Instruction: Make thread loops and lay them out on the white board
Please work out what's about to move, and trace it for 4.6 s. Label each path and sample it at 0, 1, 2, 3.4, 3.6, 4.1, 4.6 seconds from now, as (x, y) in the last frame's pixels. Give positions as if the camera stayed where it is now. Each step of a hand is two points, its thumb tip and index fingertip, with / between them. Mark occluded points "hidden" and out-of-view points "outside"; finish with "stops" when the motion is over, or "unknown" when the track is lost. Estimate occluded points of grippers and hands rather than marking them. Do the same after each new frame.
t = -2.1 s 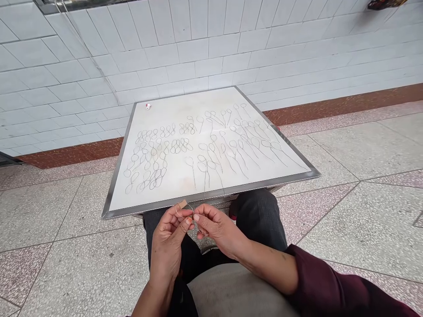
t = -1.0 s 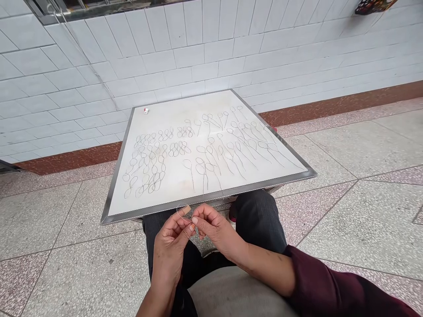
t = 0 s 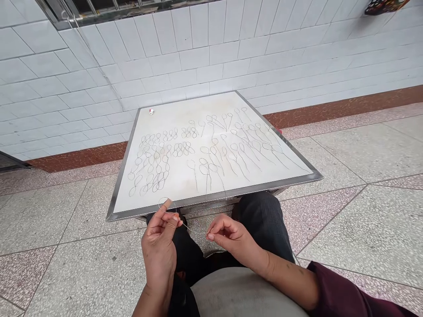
thin dark thread loop: (185, 225) (189, 224) (188, 225) (194, 202) (189, 202) (181, 204) (183, 206)
left hand: (178, 213)/(168, 202) (186, 217)/(174, 202) (188, 219)/(172, 200) (195, 198)/(181, 183) (189, 195)/(173, 183) (176, 195)/(159, 184) (177, 194)/(161, 185)
right hand: (209, 235)/(215, 237) (202, 239)/(187, 228) unknown

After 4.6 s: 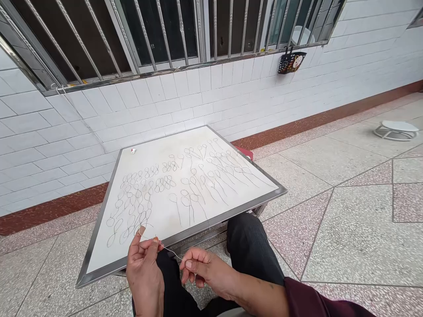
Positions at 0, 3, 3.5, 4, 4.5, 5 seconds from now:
left hand: (158, 235)/(142, 227) (168, 179)/(166, 176) (155, 230)/(156, 224) (160, 234)/(164, 226) (162, 235)/(167, 226) (166, 240)/(171, 237)
right hand: (184, 261)/(183, 269) (224, 223)/(224, 231) (184, 170)/(183, 174) (179, 172)/(179, 175) (175, 188)/(175, 191) (159, 221)/(154, 223)

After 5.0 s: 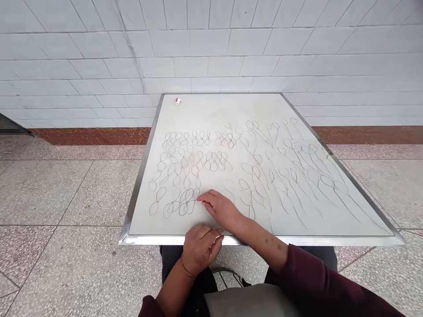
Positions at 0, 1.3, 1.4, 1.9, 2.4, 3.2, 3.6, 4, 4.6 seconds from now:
thin green thread loop: hidden hidden hidden (188, 201) (196, 201) (255, 244) (281, 257) (284, 279) (288, 292)
figure-eight thread loop: (191, 204) (202, 206) (202, 207) (205, 203) stops
left hand: (219, 237)/(224, 233) (190, 228)/(194, 221) (191, 228)/(195, 223) (191, 229)/(196, 224) (179, 230)/(175, 217) (239, 256)/(230, 240) (245, 271)/(245, 249) (293, 300)/(273, 271) (304, 310)/(280, 274)
right hand: (206, 203)/(199, 203) (210, 202)/(207, 207) (210, 202)/(207, 206) (199, 201)/(190, 201) (205, 200)/(198, 207) (265, 243)/(253, 231) (294, 249)/(281, 248) (292, 269)/(274, 258) (293, 283)/(275, 276)

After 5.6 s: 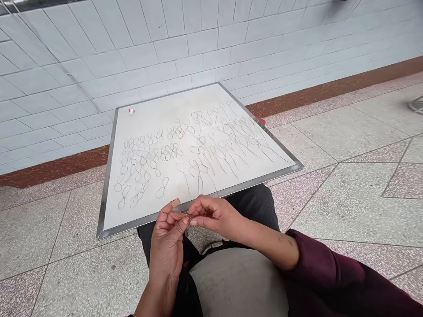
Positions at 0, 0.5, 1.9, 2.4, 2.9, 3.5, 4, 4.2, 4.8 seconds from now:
thin green thread loop: (187, 216) (186, 215) (184, 204) (188, 197) (192, 196) (196, 196) (196, 198) (195, 199) (184, 201)
left hand: (187, 216)/(177, 202) (185, 213)/(173, 202) (181, 194)/(169, 186) (189, 194)/(177, 183) (194, 194)/(183, 184) (197, 196)/(184, 183) (199, 197)/(186, 185) (197, 198)/(184, 185) (184, 196)/(170, 185)
right hand: (190, 223)/(191, 218) (195, 218)/(187, 218) (198, 220)/(194, 223) (191, 214)/(190, 211) (196, 211)/(190, 214) (195, 208)/(191, 214) (195, 207)/(190, 211) (196, 206)/(190, 214) (189, 220)/(185, 224)

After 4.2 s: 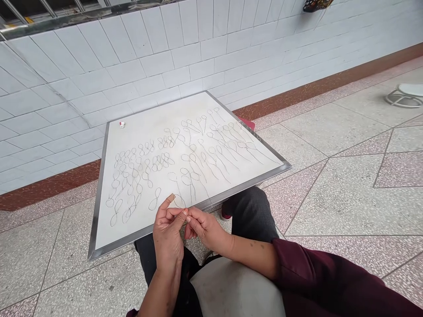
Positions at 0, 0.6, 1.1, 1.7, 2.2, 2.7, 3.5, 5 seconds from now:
thin green thread loop: (185, 209) (174, 212) (172, 214) (175, 214) (178, 214) (171, 214) (198, 198) hidden
left hand: (186, 209)/(174, 196) (173, 207)/(159, 197) (170, 207)/(162, 200) (172, 210)/(162, 201) (177, 210)/(167, 201) (169, 209)/(158, 201) (196, 191)/(189, 184) (180, 216)/(179, 211)
right hand: (185, 217)/(181, 225) (180, 231)/(177, 236) (183, 236)/(181, 241) (193, 220)/(189, 226) (181, 231)/(179, 233) (185, 236)/(185, 238) (213, 199)/(211, 202) (213, 203)/(210, 204)

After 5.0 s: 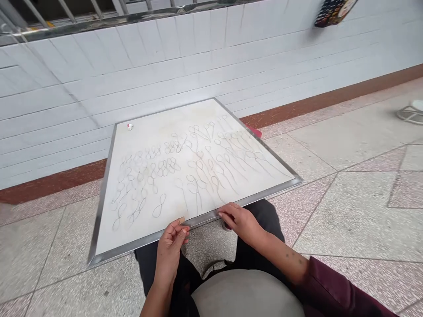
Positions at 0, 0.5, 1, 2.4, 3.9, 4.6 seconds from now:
figure-eight thread loop: (159, 206) (159, 206) (156, 212) (188, 266) (196, 270) (195, 264)
left hand: (185, 227)/(183, 220) (163, 241)/(162, 231) (152, 240)/(148, 232) (187, 260)/(178, 239) (194, 267)/(188, 246) (196, 266)/(185, 245)
right hand: (220, 215)/(217, 216) (166, 216)/(162, 217) (160, 210)/(159, 212) (189, 243)/(190, 246) (194, 250)/(194, 249) (193, 250)/(196, 250)

